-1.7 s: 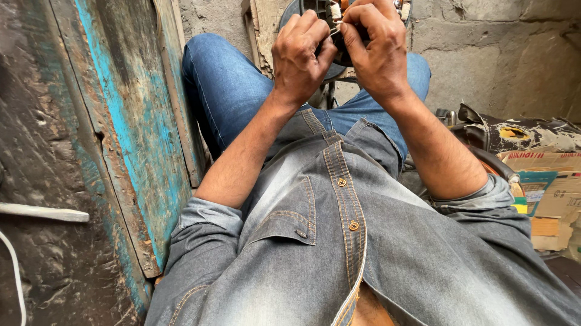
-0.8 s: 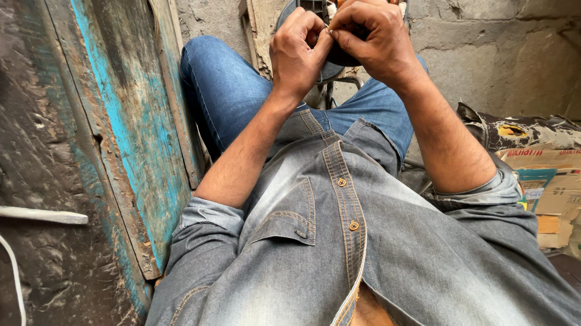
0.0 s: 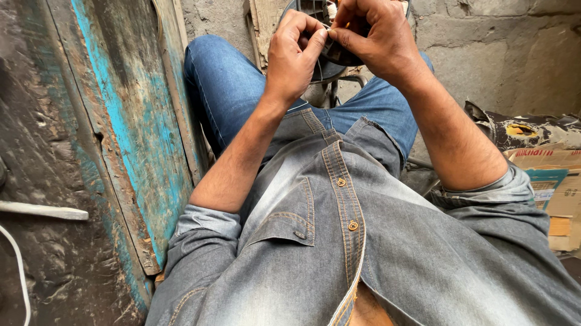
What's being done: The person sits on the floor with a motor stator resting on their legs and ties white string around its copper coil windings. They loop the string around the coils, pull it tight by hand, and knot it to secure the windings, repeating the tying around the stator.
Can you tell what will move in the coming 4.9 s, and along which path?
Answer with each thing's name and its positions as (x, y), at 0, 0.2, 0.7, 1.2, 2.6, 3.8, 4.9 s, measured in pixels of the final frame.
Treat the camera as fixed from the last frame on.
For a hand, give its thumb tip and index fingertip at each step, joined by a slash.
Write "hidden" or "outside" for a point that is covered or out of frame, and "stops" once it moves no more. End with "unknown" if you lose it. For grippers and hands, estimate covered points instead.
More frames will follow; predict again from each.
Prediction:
white string: (325, 29) (326, 28) (323, 31) (326, 51) (328, 24) (335, 25) (334, 35)
motor stator with copper coils: (363, 7) (363, 9) (366, 12) (367, 14) hidden outside outside
black ribbed plastic spool: (332, 43) (332, 45) (331, 47) (332, 51) (329, 44) outside outside
left hand: (324, 30)/(321, 35) (329, 36)/(324, 39) (330, 35)/(328, 33) (326, 34)/(331, 23) (327, 30)/(325, 28) (337, 28)/(336, 20) (333, 31)/(334, 24)
right hand: (334, 31)/(342, 27) (336, 31)/(336, 30) (336, 33)/(334, 33) (337, 28)/(336, 29) (339, 22)/(337, 17) (340, 23)/(353, 16) (338, 22)/(365, 9)

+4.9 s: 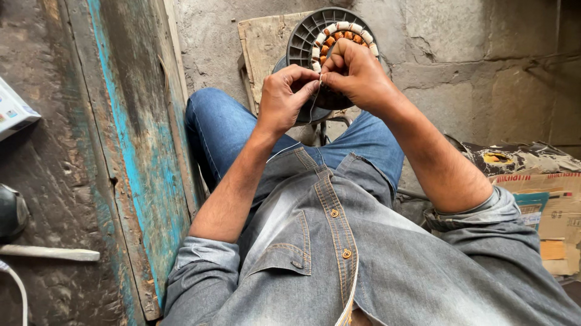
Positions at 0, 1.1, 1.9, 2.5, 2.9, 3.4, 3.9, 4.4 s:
black ribbed plastic spool: (325, 54) (323, 61) (321, 63) (321, 66) stops
left hand: (318, 84)/(318, 78) (317, 82)/(315, 83) (301, 84)/(300, 93) (303, 98)/(297, 106) (301, 92)/(295, 103) (302, 98)/(296, 105) (305, 85)/(304, 95) (313, 86)/(304, 90)
right hand: (321, 77)/(342, 67) (322, 75)/(323, 67) (323, 75)/(326, 73) (323, 82)/(326, 79) stops

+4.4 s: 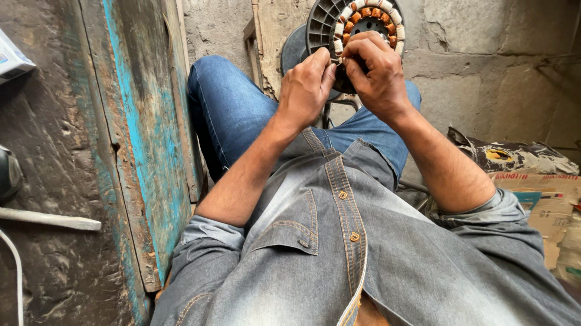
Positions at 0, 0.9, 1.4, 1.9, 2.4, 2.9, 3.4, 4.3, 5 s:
white string: (338, 61) (334, 60) (331, 58) (328, 54) (328, 59) (315, 92) (333, 58) stops
left hand: (336, 62)/(325, 66) (333, 56)/(323, 68) (324, 54)/(329, 59) (319, 50)/(318, 57) (343, 52)/(338, 54) (351, 49)/(347, 47) (332, 59)/(341, 50) (332, 63)/(331, 59) (336, 61)/(337, 56)

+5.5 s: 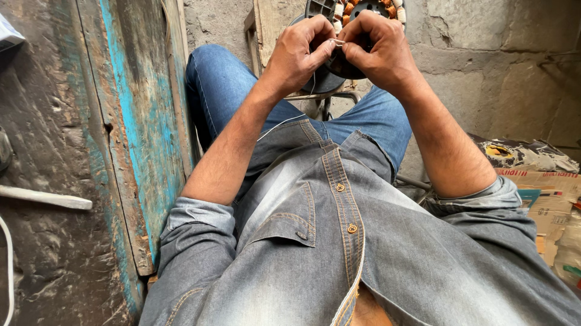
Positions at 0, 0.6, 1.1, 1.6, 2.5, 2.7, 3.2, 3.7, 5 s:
white string: (338, 43) (333, 40) (332, 40) (334, 43) (329, 53) (317, 79) (312, 83) (319, 77) (318, 75)
left hand: (335, 41)/(329, 42) (333, 44)/(329, 44) (334, 43)/(329, 44) (335, 46)/(333, 43) (331, 20)/(331, 18) (337, 37)/(339, 33) (335, 47)/(338, 45) (334, 48)/(334, 48) (333, 45)/(331, 44)
right hand: (349, 46)/(349, 44) (338, 37)/(346, 35) (336, 38)/(348, 32) (339, 40)/(361, 34) (344, 51)/(365, 55) (345, 50)/(364, 52) (340, 50)/(358, 62) (339, 49)/(351, 57) (333, 52)/(333, 45)

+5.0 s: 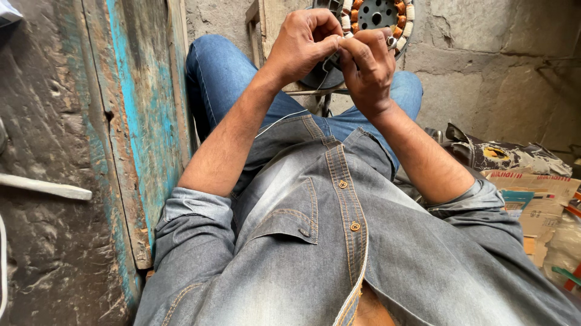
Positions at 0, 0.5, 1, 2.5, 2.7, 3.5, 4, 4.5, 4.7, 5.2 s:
white string: (326, 69) (325, 66) (348, 41) (349, 37) (347, 39) (353, 65) (354, 74) (363, 68) (402, 114) (482, 82)
black ribbed plastic spool: (350, 33) (350, 33) (348, 36) (351, 36) (350, 36) (360, 25) (372, 30) (370, 18) stops
left hand: (342, 39)/(340, 38) (338, 37)/(337, 38) (334, 41)/(327, 45) (335, 40)/(335, 40) (330, 38)/(329, 41) (341, 86)/(338, 75) (372, 55)/outside (412, 64)/(398, 0) (391, 141)/(385, 114) (367, 50)/(352, 39)
right hand: (341, 46)/(342, 38) (343, 43)/(346, 39) (362, 28)/(365, 30) (376, 33)/(375, 33) (374, 37)/(372, 37) (360, 78)/(358, 79) (382, 63)/(365, 61) (325, 109)/(319, 112) (390, 147)/(386, 153) (535, 130)/(535, 131)

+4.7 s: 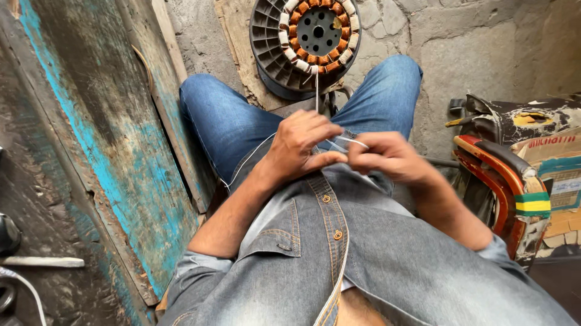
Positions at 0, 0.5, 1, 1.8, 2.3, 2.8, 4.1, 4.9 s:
white string: (338, 140) (396, 102) (349, 120) (350, 141) (348, 119) (359, 101) (333, 111) (318, 98)
left hand: (343, 162)/(336, 134) (285, 88)/(269, 81) (257, 110)/(264, 120) (345, 164)/(350, 149) (193, 66)/(190, 94) (302, 115)/(292, 100) (279, 117)/(272, 101) (305, 103)/(303, 106)
right hand: (358, 160)/(357, 165) (521, 113)/(522, 114) (444, 132)/(441, 120) (388, 137)/(392, 130) (544, 87)/(549, 89) (410, 115)/(416, 115) (341, 103)/(344, 95) (346, 68)/(347, 67)

